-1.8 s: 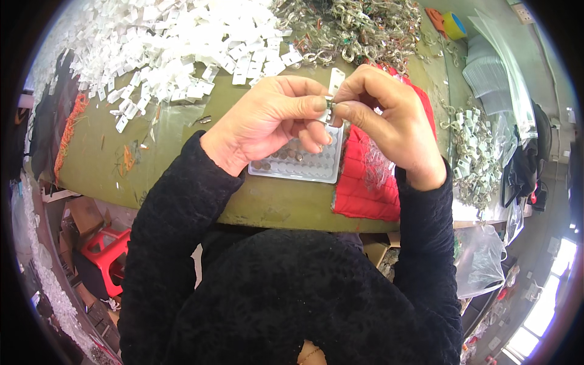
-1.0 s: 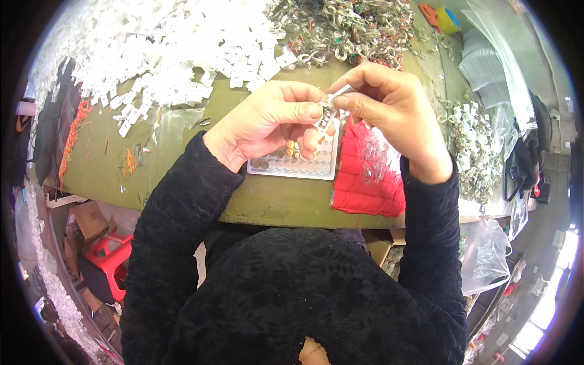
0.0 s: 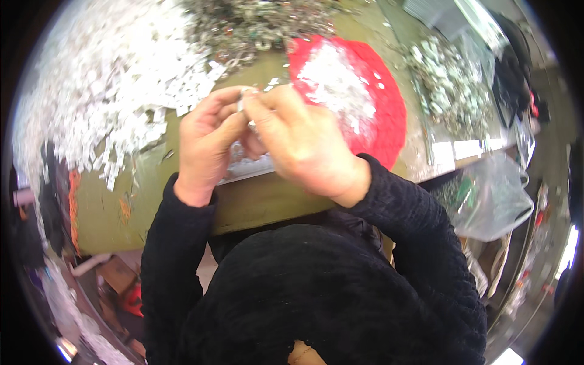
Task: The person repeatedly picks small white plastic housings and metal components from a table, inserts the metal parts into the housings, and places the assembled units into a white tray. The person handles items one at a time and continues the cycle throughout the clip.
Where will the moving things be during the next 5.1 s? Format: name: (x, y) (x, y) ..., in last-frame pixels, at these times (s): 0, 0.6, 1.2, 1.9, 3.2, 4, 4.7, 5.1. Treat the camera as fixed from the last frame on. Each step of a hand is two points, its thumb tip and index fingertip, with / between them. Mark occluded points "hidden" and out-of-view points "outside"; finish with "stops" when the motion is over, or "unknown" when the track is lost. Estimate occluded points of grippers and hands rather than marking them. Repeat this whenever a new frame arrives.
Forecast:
white plastic housing with wire bundle: (245, 102) (286, 192) (327, 193) (337, 203) (336, 250) (282, 132) hidden hidden
white hinged plastic housing: hidden (245, 109) (245, 109) (245, 109) (245, 109) (211, 133) (179, 157) (182, 154)
left hand: (244, 107)/(252, 89) (274, 196)/(287, 177) (329, 199)/(327, 165) (319, 194)/(334, 184) (337, 247)/(337, 238) (259, 142)/(255, 126) (171, 158)/(181, 148) (172, 154)/(192, 134)
right hand: (269, 128)/(251, 98) (388, 106)/(391, 96) (360, 149)/(360, 148) (360, 197)/(358, 192) (349, 263)/(357, 254) (300, 139)/(288, 115) (226, 53)/(221, 52) (236, 14)/(236, 4)

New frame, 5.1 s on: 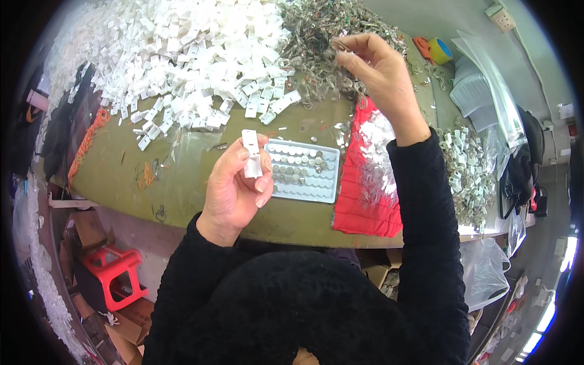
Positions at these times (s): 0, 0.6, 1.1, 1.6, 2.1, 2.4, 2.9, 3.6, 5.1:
white hinged plastic housing: (252, 153) (289, 160) (299, 179) (272, 181) (288, 188) (292, 200) (288, 203) (266, 199) (249, 198)
coiled wire bundle with small circuit board: (339, 49) (309, 165) (316, 187) (313, 187) (312, 212) (319, 223) (315, 234) (290, 204) (267, 218)
left hand: (240, 148)/(263, 139) (297, 146)/(303, 155) (315, 183)/(311, 188) (269, 157)/(285, 169) (297, 197)/(312, 172) (296, 208)/(304, 182) (294, 209)/(297, 184) (274, 204)/(284, 189) (244, 205)/(263, 188)
right hand: (341, 58)/(342, 48) (327, 167)/(319, 160) (332, 195)/(325, 188) (322, 196)/(320, 186) (307, 196)/(306, 194) (314, 206)/(313, 203) (304, 219)/(298, 202) (298, 207)/(305, 203) (305, 182)/(308, 176)

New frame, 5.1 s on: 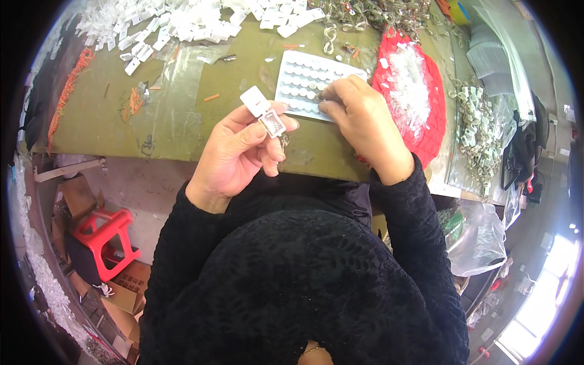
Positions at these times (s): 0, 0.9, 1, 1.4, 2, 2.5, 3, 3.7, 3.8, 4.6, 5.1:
white hinged plastic housing: (264, 112) (269, 107) (271, 107) (278, 111) (280, 127) (282, 153) (270, 132) (282, 150) (285, 156) (310, 184) (314, 158)
coiled wire bundle with small circuit board: (284, 140) (286, 136) (284, 135) hidden hidden hidden hidden hidden hidden hidden (313, 182)
left hand: (257, 123)/(279, 104) (263, 116)/(283, 102) (265, 116)/(285, 102) (268, 116)/(283, 109) (274, 126)/(284, 122) (277, 169)/(288, 154) (261, 140)/(279, 126) (271, 153)/(286, 149) (277, 159)/(287, 155) (304, 180)/(309, 177) (310, 166)/(313, 139)
right hand: (327, 104)/(331, 97) (332, 93)/(329, 87) (332, 94)/(336, 91) (310, 124)/(308, 109) (294, 134)/(291, 122) (299, 140)/(301, 127) (305, 114)/(304, 108) (294, 159)/(297, 149) (296, 166)/(300, 154) (325, 184)/(322, 172) (333, 189)/(340, 159)

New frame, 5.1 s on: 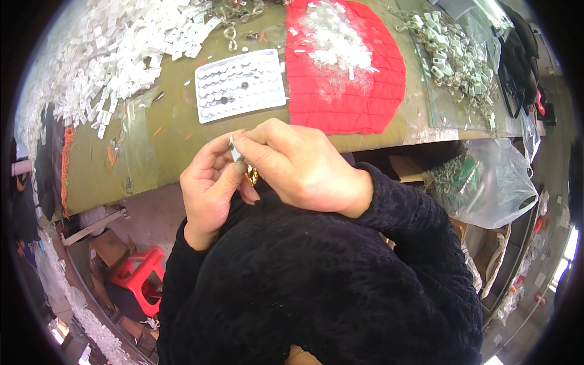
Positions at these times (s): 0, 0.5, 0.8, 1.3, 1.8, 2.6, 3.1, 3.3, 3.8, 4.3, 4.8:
white hinged plastic housing: (236, 151) (238, 148) (244, 147) (252, 155) (261, 151) (263, 165) (272, 159) (277, 152) hidden hidden hidden
coiled wire bundle with small circuit board: (252, 173) (263, 170) (267, 164) (269, 179) (270, 175) (268, 186) (273, 180) hidden hidden hidden hidden
coiled wire bundle with small circuit board: (231, 38) (231, 38) (231, 38) (231, 38) (231, 38) (231, 38) (231, 38) (231, 38) (231, 38) (237, 41) (291, 74)
left hand: (241, 160)/(240, 134) (229, 146)/(246, 129) (227, 149)/(250, 132) (236, 151)/(261, 143) (250, 149)/(271, 138) (250, 152)/(267, 157) (260, 149)/(273, 152) (275, 149)/(280, 153) (224, 24)/(228, 16) (227, 41)/(222, 40) (278, 96)/(281, 85)
right hand: (264, 174)/(248, 144) (277, 164)/(259, 146) (378, 71)/(378, 67) (378, 68)/(383, 64) (360, 79)/(357, 77) (282, 172)/(272, 158) (287, 162)/(293, 154) (298, 160)/(301, 159) (475, 40)/(490, 25) (365, 72)/(365, 54) (285, 76)/(269, 71)

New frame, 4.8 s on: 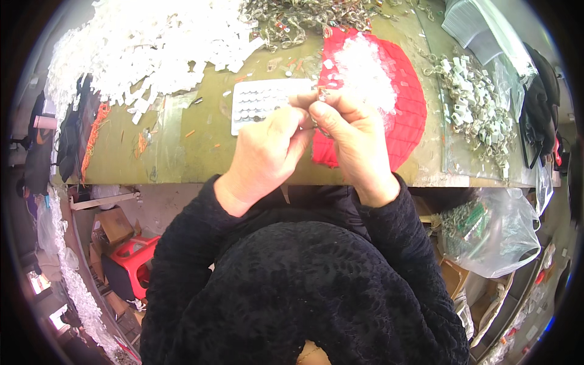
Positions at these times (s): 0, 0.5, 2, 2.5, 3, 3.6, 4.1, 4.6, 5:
coiled wire bundle with small circuit board: (319, 108) (306, 137) (301, 150) (299, 163) (295, 143) (310, 137) (308, 132) (288, 113) (267, 136)
white hinged plastic housing: hidden hidden hidden hidden hidden (201, 71) (192, 78) (208, 94) (258, 133)
left hand: (305, 125)/(310, 117) (293, 135)/(294, 124) (292, 153)/(295, 149) (296, 160)/(295, 163) (284, 138)/(290, 145) (190, 81)/(188, 71) (186, 87)/(181, 81) (192, 93)/(203, 87) (262, 141)/(257, 118)
right hand: (314, 109)/(301, 102) (303, 150)/(298, 132) (314, 159)/(305, 128) (306, 174)/(298, 158) (313, 160)/(297, 149) (313, 138)/(309, 132) (312, 134)/(307, 130) (293, 112)/(287, 110) (273, 137)/(267, 133)

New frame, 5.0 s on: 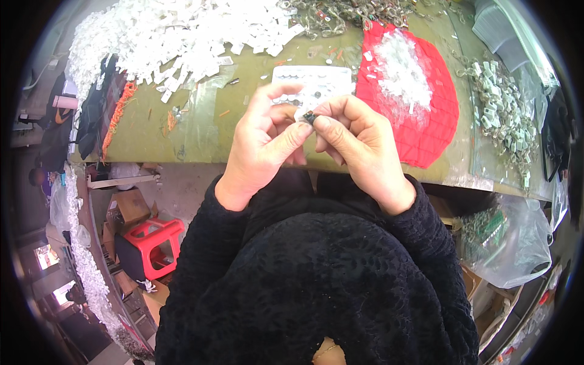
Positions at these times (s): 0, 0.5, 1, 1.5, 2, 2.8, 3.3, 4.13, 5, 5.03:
coiled wire bundle with small circuit board: (311, 119) (314, 134) (317, 121) (349, 145) (318, 145) (280, 147) (287, 142) (277, 149) (273, 169) (272, 166)
white hinged plastic housing: (301, 115) (305, 129) (300, 115) (291, 121) (294, 131) (250, 115) (256, 114) (263, 116) (267, 131) (265, 127)
left hand: (306, 123)/(301, 100) (312, 142)/(308, 122) (298, 123)/(302, 107) (300, 129)/(304, 113) (290, 138)/(306, 121) (239, 122)/(263, 110) (247, 120)/(269, 106) (254, 120)/(268, 115) (258, 135)/(272, 131) (256, 134)/(272, 129)
right hand: (319, 119)/(311, 115) (322, 132)/(312, 126) (318, 138)/(318, 122) (324, 133)/(333, 131) (320, 144)/(324, 119) (343, 82)/(342, 74) (339, 71)/(335, 62) (279, 122)/(268, 112) (277, 129)/(286, 122) (289, 118)/(295, 111)

